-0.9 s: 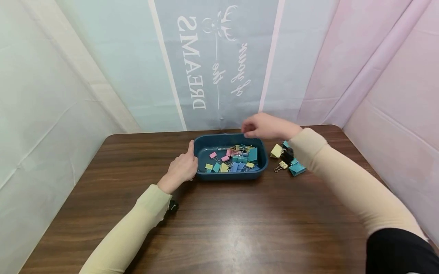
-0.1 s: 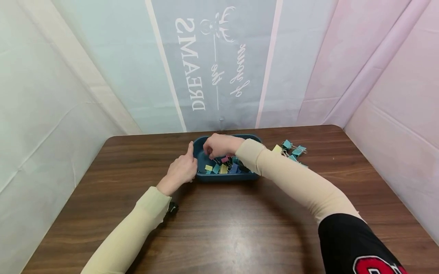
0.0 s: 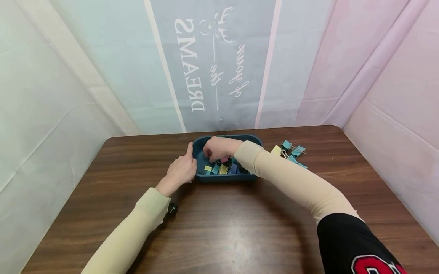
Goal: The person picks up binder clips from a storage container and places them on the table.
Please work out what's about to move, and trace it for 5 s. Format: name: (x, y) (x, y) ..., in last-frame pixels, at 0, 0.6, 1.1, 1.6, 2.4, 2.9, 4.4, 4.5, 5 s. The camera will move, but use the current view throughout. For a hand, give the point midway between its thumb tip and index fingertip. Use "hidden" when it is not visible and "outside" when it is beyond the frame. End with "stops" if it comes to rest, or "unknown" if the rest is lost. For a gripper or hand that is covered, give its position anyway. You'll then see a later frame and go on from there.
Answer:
small pink binder clip: hidden hidden hidden (226, 147) (284, 154) (285, 157) hidden hidden hidden
right hand: (209, 160) (210, 158) (210, 158) (230, 149) (288, 155) (287, 154) (207, 170) stops

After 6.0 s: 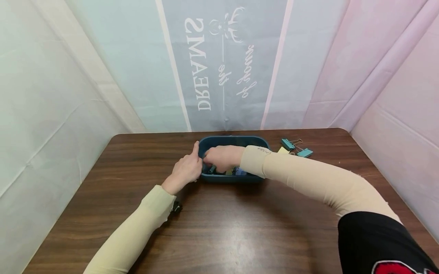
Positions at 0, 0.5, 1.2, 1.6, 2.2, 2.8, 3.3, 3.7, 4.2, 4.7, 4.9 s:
small yellow binder clip: hidden hidden (247, 149) (284, 153) (296, 157) stops
right hand: (215, 170) (229, 163) (249, 153) (287, 158) (297, 161) (274, 146) (231, 151) (221, 167) (222, 170) (225, 169) (227, 164)

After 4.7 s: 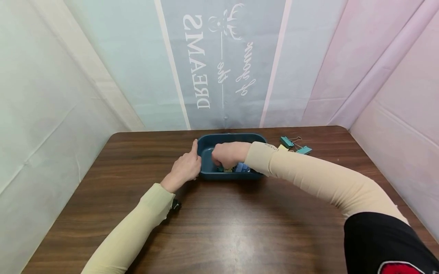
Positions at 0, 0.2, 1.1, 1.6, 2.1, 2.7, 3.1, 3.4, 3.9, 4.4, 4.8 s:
small teal binder clip: hidden hidden (292, 151) (294, 159) (296, 162) hidden hidden hidden hidden hidden hidden
right hand: (224, 167) (226, 162) (294, 154) (298, 162) (294, 153) (246, 142) (224, 155) (218, 168) (220, 170) (215, 161) (236, 147)

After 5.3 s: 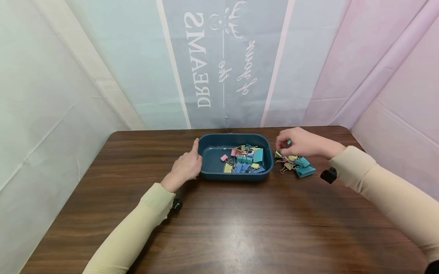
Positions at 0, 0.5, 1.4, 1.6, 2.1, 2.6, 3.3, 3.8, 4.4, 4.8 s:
teal binder clip: (289, 142) (298, 158) hidden hidden hidden hidden hidden hidden hidden hidden
right hand: (285, 152) (298, 158) (271, 156) (270, 155) stops

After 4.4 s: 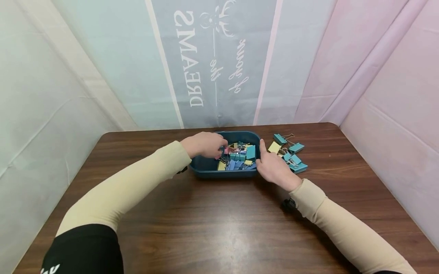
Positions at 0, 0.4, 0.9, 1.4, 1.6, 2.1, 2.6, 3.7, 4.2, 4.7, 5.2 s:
pink binder clip: hidden hidden hidden (195, 142) (180, 142) (172, 159) stops
yellow binder clip: (222, 166) (222, 166) (222, 166) (222, 166) (222, 166) (222, 166) (222, 166) (222, 166) (219, 165) (214, 164) (208, 159)
left hand: (226, 152) (225, 159) (222, 159) (193, 145) (179, 146) (171, 160) (176, 155) (225, 166) (223, 166) (219, 166) (211, 164)

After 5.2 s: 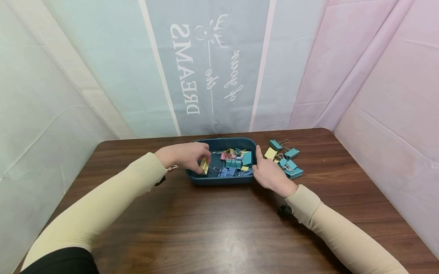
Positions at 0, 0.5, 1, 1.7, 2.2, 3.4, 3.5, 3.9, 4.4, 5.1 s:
yellow binder clip: (204, 166) (196, 162) (198, 157) (165, 148) (154, 160) (159, 168) stops
blue binder clip: (223, 173) (223, 173) (223, 173) (223, 173) (223, 173) (223, 173) (223, 173) (223, 173) (210, 172) (207, 165)
left hand: (208, 171) (202, 167) (203, 162) (168, 152) (156, 163) (172, 158) (180, 160) (202, 165) (214, 172) (210, 165)

